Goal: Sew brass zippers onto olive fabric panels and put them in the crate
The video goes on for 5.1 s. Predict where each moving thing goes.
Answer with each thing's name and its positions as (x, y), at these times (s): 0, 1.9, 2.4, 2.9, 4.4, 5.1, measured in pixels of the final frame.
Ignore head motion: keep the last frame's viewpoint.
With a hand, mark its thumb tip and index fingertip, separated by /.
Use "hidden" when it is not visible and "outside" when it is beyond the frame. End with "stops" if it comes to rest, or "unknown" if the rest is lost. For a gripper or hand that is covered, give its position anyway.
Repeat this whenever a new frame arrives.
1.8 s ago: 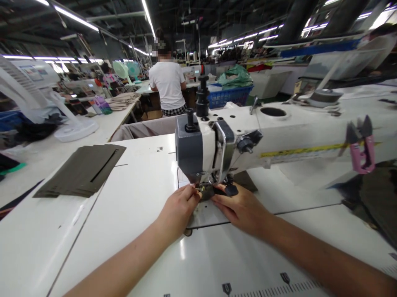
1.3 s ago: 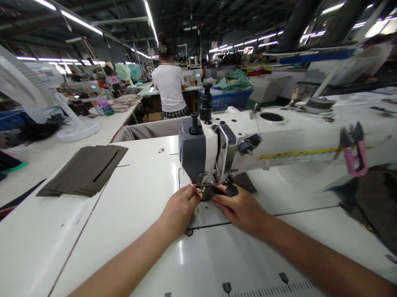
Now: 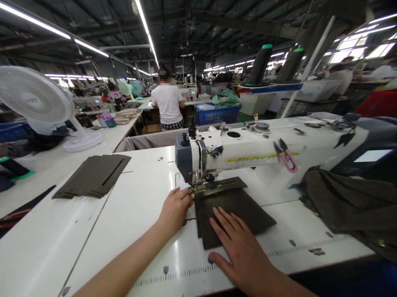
left hand: (191, 200)/(196, 197) (243, 252)/(248, 223) (247, 242)/(249, 214) (189, 200)/(194, 196) (193, 200)/(196, 198) (193, 196)/(197, 196)

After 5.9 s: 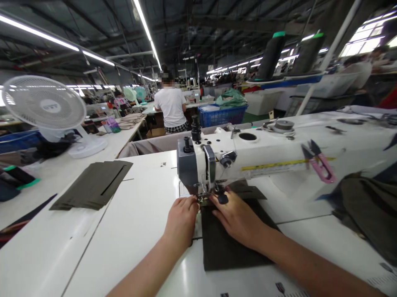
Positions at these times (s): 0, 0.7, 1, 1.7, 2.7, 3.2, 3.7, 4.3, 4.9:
olive fabric panel with brass zipper: (233, 214) (217, 261) (217, 258) (213, 260) (230, 248) (243, 234) (237, 243) (237, 246) (235, 246)
left hand: (197, 207)/(200, 207) (211, 231)/(213, 225) (198, 224)/(210, 220) (203, 222)/(209, 220) (203, 213)/(208, 212) (202, 224)/(206, 220) (201, 236)/(209, 224) (203, 237)/(209, 221) (196, 235)/(203, 215)
right hand: (218, 209)/(209, 200) (231, 244)/(232, 258) (231, 237)/(238, 256) (229, 242)/(235, 261) outside/(172, 282) unknown

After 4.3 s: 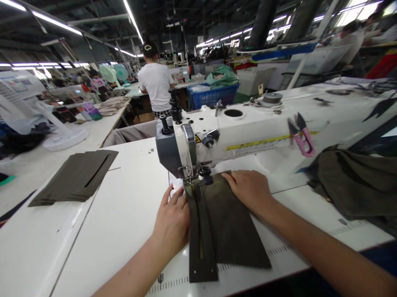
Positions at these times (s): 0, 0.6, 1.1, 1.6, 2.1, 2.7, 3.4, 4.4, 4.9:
olive fabric panel with brass zipper: (222, 221) (219, 221) (225, 217) (223, 214) (219, 212) (221, 213) (219, 207) (209, 192) (210, 193)
left hand: (190, 218)/(197, 202) (184, 216)/(191, 198) (188, 213)/(198, 199) (187, 210)/(197, 197) (185, 211)/(195, 198) (190, 221)/(200, 212) (191, 218)/(200, 212) (185, 199)/(192, 195) (186, 203)/(192, 199)
right hand: (223, 175)/(232, 183) (204, 200)/(200, 188) (205, 205)/(197, 189) (204, 202)/(195, 188) (199, 206)/(197, 201) (210, 255)/(199, 240) (201, 214)/(194, 197) (195, 190)/(192, 189) (196, 185)/(197, 188)

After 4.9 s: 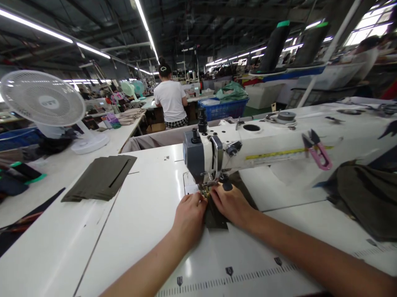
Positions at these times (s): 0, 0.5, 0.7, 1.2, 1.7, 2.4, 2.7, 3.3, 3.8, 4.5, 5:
olive fabric panel with brass zipper: (226, 200) (229, 198) (230, 198) (230, 198) (230, 198) (231, 196) (232, 194) (231, 191) (226, 189) (225, 187) (224, 185)

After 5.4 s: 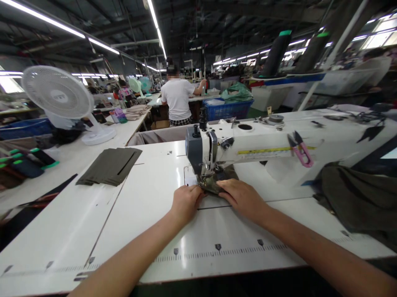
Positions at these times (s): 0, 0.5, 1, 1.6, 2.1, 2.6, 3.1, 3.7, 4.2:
olive fabric panel with brass zipper: (217, 181) (223, 186) (224, 187) (225, 185) (225, 184) (225, 182) (224, 181) (224, 176) (224, 177)
left hand: (203, 192)/(201, 195) (203, 200)/(203, 204) (205, 203)/(206, 204) (200, 199)/(204, 195) (205, 202)/(208, 197) (204, 197)/(208, 195) (199, 195)/(205, 193) (202, 189)/(204, 189) (201, 187)/(202, 188)
right hand: (222, 191)/(216, 186) (233, 181)/(232, 179) (231, 166)/(230, 168) (211, 205)/(207, 193) (213, 202)/(207, 192) (213, 197)/(207, 189) (211, 197)/(206, 190) (211, 186)/(205, 184) (210, 185)/(205, 185)

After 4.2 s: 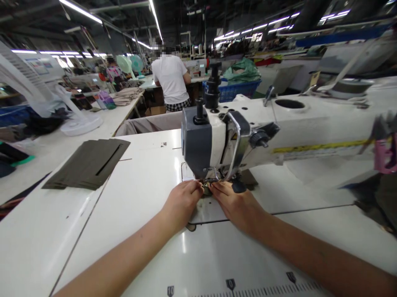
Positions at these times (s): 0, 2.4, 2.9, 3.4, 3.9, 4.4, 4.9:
olive fabric panel with brass zipper: (234, 180) (250, 215) (246, 209) (251, 214) (244, 212) (245, 210) (243, 205)
left hand: (203, 194)/(204, 194) (217, 246)/(215, 251) (257, 275)/(275, 240) (202, 206)/(209, 197) (201, 199)/(207, 197) (201, 196)/(207, 195) (200, 193)/(206, 194)

